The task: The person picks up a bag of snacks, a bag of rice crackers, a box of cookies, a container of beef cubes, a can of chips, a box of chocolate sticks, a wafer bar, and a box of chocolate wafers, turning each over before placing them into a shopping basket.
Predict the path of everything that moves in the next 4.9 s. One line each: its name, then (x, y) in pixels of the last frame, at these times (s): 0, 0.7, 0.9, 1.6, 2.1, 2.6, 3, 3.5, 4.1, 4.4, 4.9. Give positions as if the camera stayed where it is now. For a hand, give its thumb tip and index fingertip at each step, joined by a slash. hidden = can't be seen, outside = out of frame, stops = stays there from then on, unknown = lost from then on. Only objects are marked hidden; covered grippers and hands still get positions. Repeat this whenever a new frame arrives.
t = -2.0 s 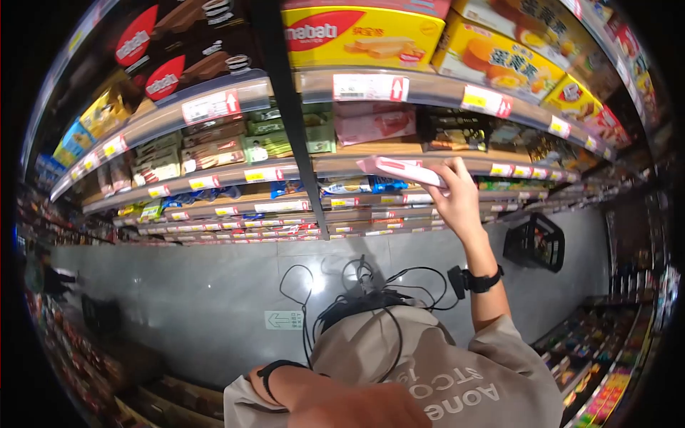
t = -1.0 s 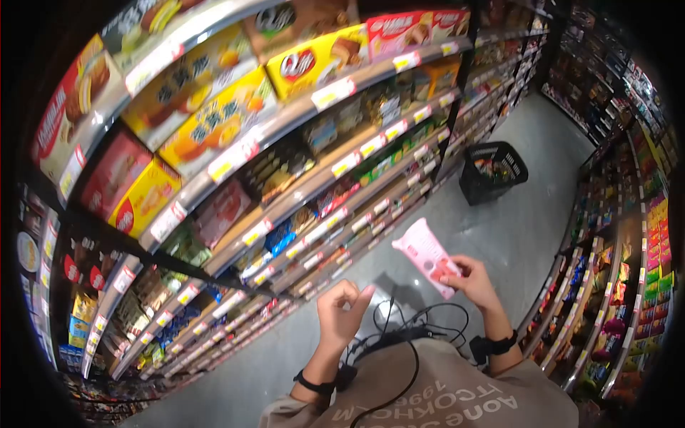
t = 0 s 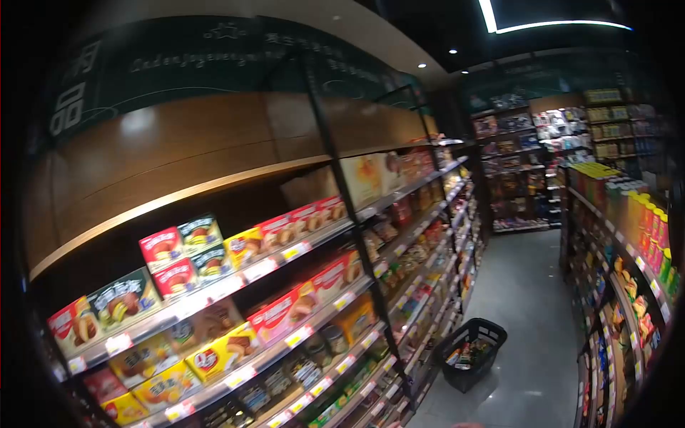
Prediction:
pink wafer bar packet: outside (463, 364) (466, 359) (474, 340) (443, 344) (432, 343) (442, 341) (431, 340) (470, 336) (477, 316) (483, 313)
left hand: outside/(398, 417) (444, 359)/(442, 354) (447, 354)/(447, 352) (455, 335)/(456, 334) (423, 341)/(424, 341) (420, 346)/(417, 347) (433, 342)/(429, 345) (432, 345)/(423, 343) (467, 344)/(464, 333) (463, 315)/(455, 307) (465, 303)/(457, 302)
right hand: outside/(448, 425) (493, 365)/(487, 371) (497, 359)/(491, 364) (501, 341)/(497, 345) (469, 338)/(465, 341) (449, 332)/(446, 335) (458, 332)/(455, 336) (451, 330)/(443, 334) (468, 324)/(458, 333) (475, 309)/(468, 318) (488, 310)/(485, 317)

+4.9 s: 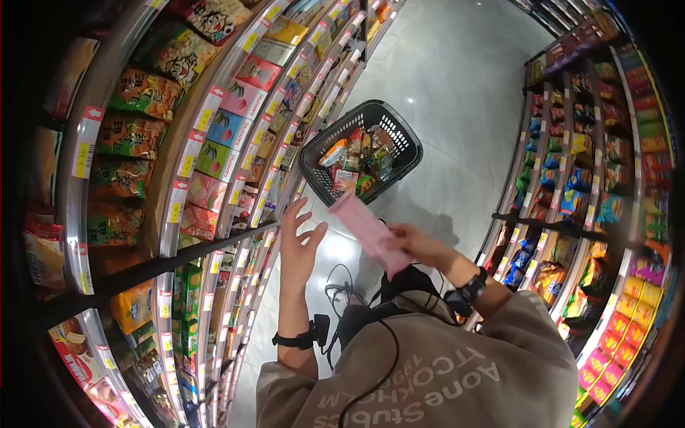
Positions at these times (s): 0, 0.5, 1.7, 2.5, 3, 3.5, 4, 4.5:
pink wafer bar packet: (370, 232) (391, 165) hidden hidden hidden hidden hidden hidden
left hand: (323, 229)/(305, 204) (258, 290)/(259, 280) (271, 417)/(262, 415) outside outside outside outside outside
right hand: (382, 241)/(374, 235) (387, 170)/(391, 168) (313, 259)/(316, 255) (242, 362)/(243, 358) (224, 373)/(227, 371) (210, 403)/(212, 402) outside outside

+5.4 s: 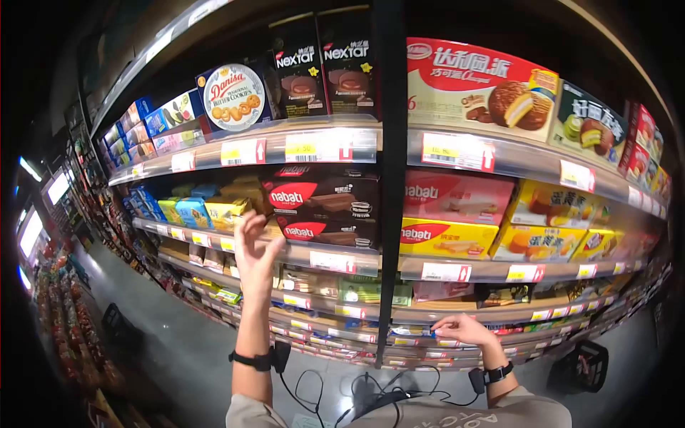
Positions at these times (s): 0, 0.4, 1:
dark brown Nabati chocolate wafer box: (322, 195) (320, 198) (301, 199)
left hand: (283, 244)/(254, 216) (294, 207)/(265, 179) (266, 216)/(255, 189)
right hand: (439, 334)/(434, 332) (431, 322)/(426, 319) (438, 354)/(434, 353)

